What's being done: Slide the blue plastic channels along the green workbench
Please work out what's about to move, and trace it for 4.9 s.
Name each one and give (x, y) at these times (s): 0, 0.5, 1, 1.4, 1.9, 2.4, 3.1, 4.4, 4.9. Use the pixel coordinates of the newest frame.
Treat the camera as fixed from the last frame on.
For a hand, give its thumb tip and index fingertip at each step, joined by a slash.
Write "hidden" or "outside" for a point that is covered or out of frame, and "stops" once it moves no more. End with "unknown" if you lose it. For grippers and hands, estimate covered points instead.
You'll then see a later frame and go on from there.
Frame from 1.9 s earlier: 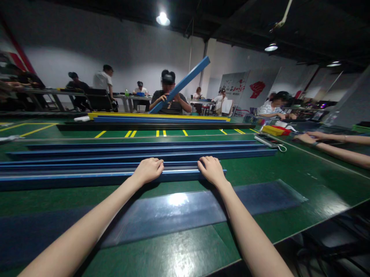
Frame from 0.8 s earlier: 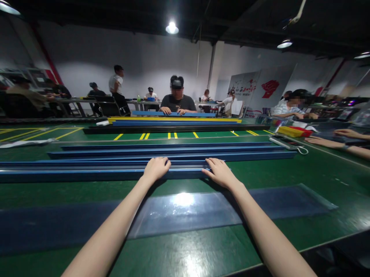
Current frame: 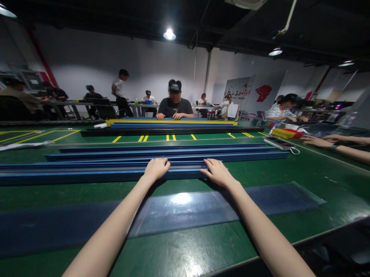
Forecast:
long blue plastic channel: (113, 174) (113, 173) (112, 173) (113, 174) (116, 175) (119, 176) (123, 175) stops
long clear plastic strip: (157, 215) (157, 215) (157, 215) (157, 215) (157, 215) (157, 215) (158, 211) (142, 177) (137, 172)
left hand: (168, 161)/(167, 165) (168, 162)/(166, 166) (168, 161)/(166, 165) (168, 162)/(167, 165) (173, 162)/(172, 163) (189, 192)/(189, 190) (182, 204)/(183, 197) (187, 169)/(188, 170) (182, 163)/(183, 161)
right hand: (201, 170)/(203, 160) (201, 170)/(203, 160) (202, 170)/(204, 160) (202, 170)/(203, 160) (202, 171)/(204, 162) (201, 171)/(204, 162) (201, 172)/(204, 163) (205, 161)/(203, 159) (193, 172)/(190, 161)

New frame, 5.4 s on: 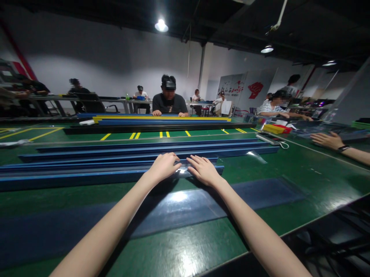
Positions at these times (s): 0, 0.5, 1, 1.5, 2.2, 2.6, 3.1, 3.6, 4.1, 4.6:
long blue plastic channel: (110, 176) (107, 176) (106, 176) (105, 175) (101, 176) (100, 177) (104, 176) (109, 176) (112, 177) (113, 177)
long clear plastic strip: (124, 170) (116, 169) (111, 169) (108, 169) (104, 170) (104, 170) (107, 170) (112, 170) (114, 171) (115, 172)
right hand: (188, 169)/(187, 159) (202, 161)/(201, 158) (192, 163)/(191, 157) (197, 162)/(195, 159) (200, 162)/(204, 162) (201, 161)/(204, 162) (211, 161)/(208, 161) (198, 163)/(197, 162) stops

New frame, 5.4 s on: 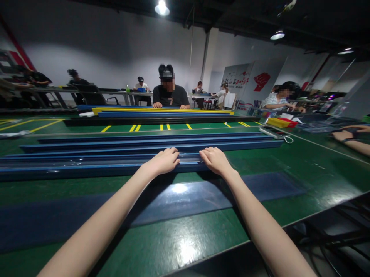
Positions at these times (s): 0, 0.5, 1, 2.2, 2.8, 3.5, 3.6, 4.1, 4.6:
left hand: (180, 159)/(180, 156) (180, 162)/(181, 154) (180, 161)/(182, 154) (182, 159)/(183, 155) (181, 157)/(182, 158) (183, 160)/(187, 159) (182, 159)/(186, 159) (173, 156)/(180, 153) (180, 159)/(185, 157)
right hand: (200, 153)/(203, 159) (201, 151)/(205, 156) (202, 151)/(206, 158) (201, 152)/(204, 157) (208, 154)/(205, 154) (206, 156)/(202, 156) (206, 155)/(203, 155) (209, 154)/(206, 155) (204, 156)/(200, 154)

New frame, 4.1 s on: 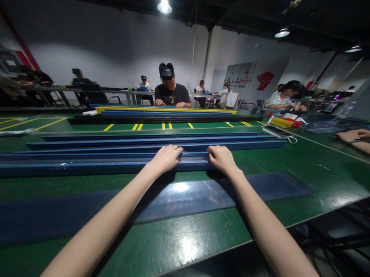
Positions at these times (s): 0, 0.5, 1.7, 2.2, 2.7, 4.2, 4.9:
long blue plastic channel: (113, 167) (112, 167) (112, 166) (112, 166) (113, 167) (121, 166) (122, 167)
long clear plastic strip: (115, 162) (115, 162) (114, 161) (115, 161) (115, 162) (123, 159) (125, 161)
left hand: (175, 155)/(182, 152) (182, 158)/(187, 156) (185, 157)/(186, 158) (179, 153)/(177, 156) (186, 158)/(187, 158) (196, 166)/(201, 162) (198, 168)/(203, 162)
right hand: (212, 153)/(208, 154) (207, 156)/(202, 153) (206, 153)/(202, 154) (210, 150)/(209, 153) (206, 152)/(204, 153) (223, 150)/(222, 155) (224, 150)/(226, 157)

